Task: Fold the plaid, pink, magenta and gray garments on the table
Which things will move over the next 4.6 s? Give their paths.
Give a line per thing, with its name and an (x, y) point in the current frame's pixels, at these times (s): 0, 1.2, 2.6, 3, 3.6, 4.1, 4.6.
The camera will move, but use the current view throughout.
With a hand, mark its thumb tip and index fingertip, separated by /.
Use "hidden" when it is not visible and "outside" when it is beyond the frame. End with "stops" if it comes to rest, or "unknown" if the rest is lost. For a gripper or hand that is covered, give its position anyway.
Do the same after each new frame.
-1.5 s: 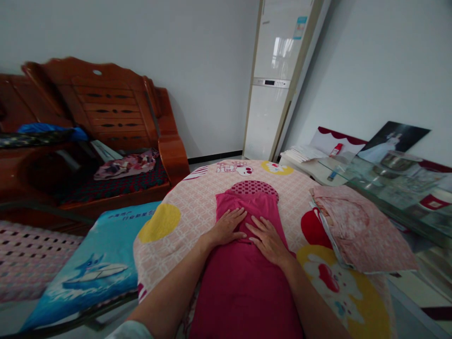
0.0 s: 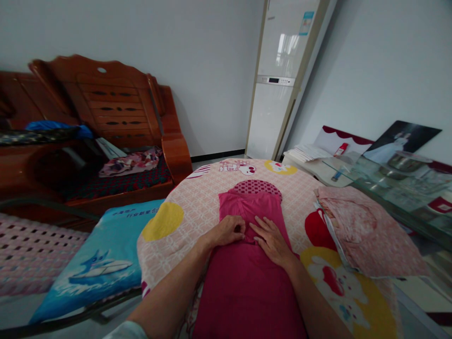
left hand: (243, 236)/(243, 237) (250, 239)/(251, 236) (250, 242)/(251, 244) (242, 243)/(240, 244) (239, 243)/(237, 245) (253, 238)/(254, 216) (248, 243)/(251, 215)

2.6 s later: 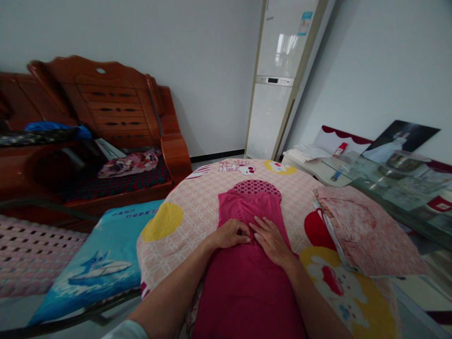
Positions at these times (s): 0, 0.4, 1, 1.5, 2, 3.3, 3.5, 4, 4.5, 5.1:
magenta shirt: (249, 268) (249, 269) (249, 269) (249, 268) (249, 268) (251, 271) (251, 272) (253, 256) (251, 233) (251, 231)
left hand: (250, 242)/(250, 244) (242, 243)/(240, 244) (239, 243)/(237, 245) (252, 238)/(254, 216) (248, 243)/(251, 215) (233, 254)/(243, 250) (243, 256)/(247, 251) (246, 213)/(247, 215) (243, 186)/(245, 186) (242, 216)/(243, 202)
right hand: (255, 235)/(249, 225) (251, 239)/(249, 224) (251, 240)/(248, 226) (252, 239)/(248, 226) (252, 240)/(248, 226) (276, 267)/(271, 267) (273, 264)/(265, 262) (270, 220)/(264, 217) (263, 189)/(260, 189) (260, 220)/(263, 207)

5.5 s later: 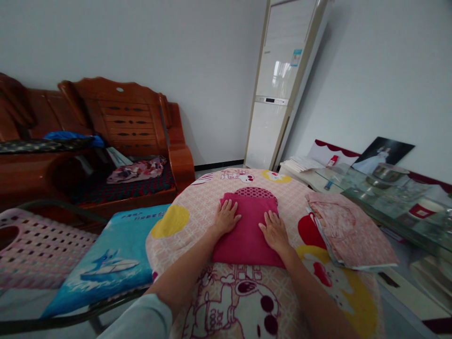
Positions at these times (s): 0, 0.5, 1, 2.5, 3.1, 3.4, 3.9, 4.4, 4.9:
magenta shirt: (249, 232) (249, 232) (249, 232) (250, 238) (251, 238) (253, 245) stops
left hand: (241, 217)/(238, 205) (252, 244)/(248, 222) (250, 221)/(245, 205) (230, 198)/(232, 197) (228, 211)/(236, 211) (225, 242)/(233, 243) (239, 237)/(241, 241) (256, 245)/(257, 224) (258, 247)/(258, 226)
right hand: (259, 226)/(263, 214) (257, 239)/(262, 223) (259, 232)/(264, 218) (269, 202)/(264, 199) (281, 219)/(275, 216) (284, 248)/(275, 244) (275, 237)/(269, 237) (256, 237)/(257, 223) (259, 239)/(262, 224)

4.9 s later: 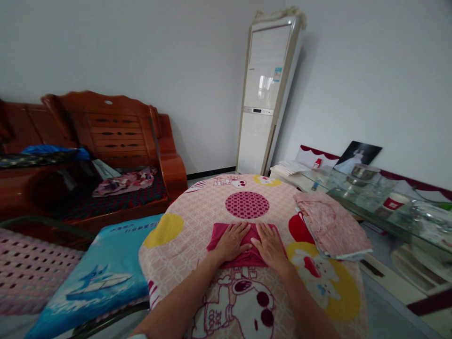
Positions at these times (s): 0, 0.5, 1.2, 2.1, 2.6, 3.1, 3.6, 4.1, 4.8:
left hand: (252, 246)/(251, 227) (245, 237)/(241, 219) (243, 242)/(240, 224) (246, 241)/(240, 223) unknown

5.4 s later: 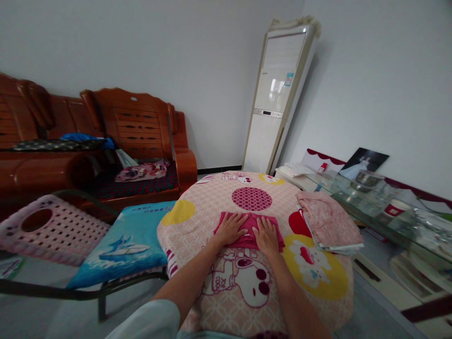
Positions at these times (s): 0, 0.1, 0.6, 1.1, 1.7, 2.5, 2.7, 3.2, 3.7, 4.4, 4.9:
magenta shirt: (249, 231) (249, 231) (251, 230) (250, 229) (215, 183) (202, 210) (195, 199) (179, 204) (187, 202) (199, 207) (191, 206)
pale pink patterned garment: (329, 218) (329, 218) (333, 217) (325, 216) (271, 201) (235, 195) (215, 188) (218, 203) (223, 203) (227, 197) (222, 194)
left hand: (247, 231)/(248, 216) (247, 229)/(248, 216) (240, 221)/(238, 221) (233, 210)/(233, 211) (222, 156)/(223, 159) (219, 186)/(221, 180) (169, 159)/(168, 150) (207, 208)/(211, 203) (222, 200)/(227, 196) (237, 220)/(239, 212) (213, 210)/(220, 206)
right hand: (255, 228)/(258, 218) (254, 229)/(258, 218) (313, 211)/(315, 211) (333, 220)/(331, 219) (282, 179)/(282, 183) (250, 195)/(247, 196) (263, 201)/(262, 202) (263, 215)/(261, 216) (258, 223)/(256, 223) (258, 222)/(257, 219) (272, 228)/(268, 223)

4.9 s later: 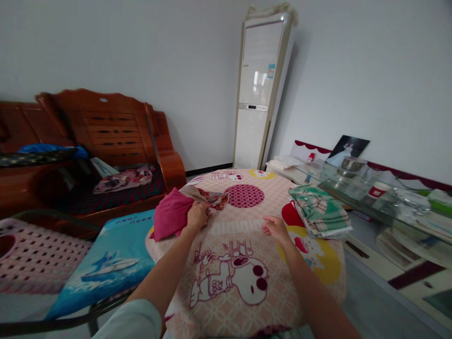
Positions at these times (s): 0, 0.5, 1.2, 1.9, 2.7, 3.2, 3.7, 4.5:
green plaid garment: (320, 209) (320, 209) (295, 206) (237, 197) (206, 205) (191, 200) (178, 201) hidden
white garment: hidden hidden (323, 210) (323, 210) (317, 206) (310, 202) (266, 215) (182, 203)
left hand: (204, 213)/(212, 208) (205, 213)/(211, 205) (232, 207)/(236, 198) (177, 162)/(179, 156) (227, 209)/(228, 209) (166, 183)/(155, 175) (258, 213)/(265, 203) (195, 209)/(195, 205)
right hand: (265, 223)/(261, 219) (281, 215)/(277, 214) (283, 201)/(281, 202) (288, 205)/(285, 204) (322, 212)/(320, 212) (310, 194)/(307, 194) (268, 197)/(267, 200) (308, 214)/(307, 210)

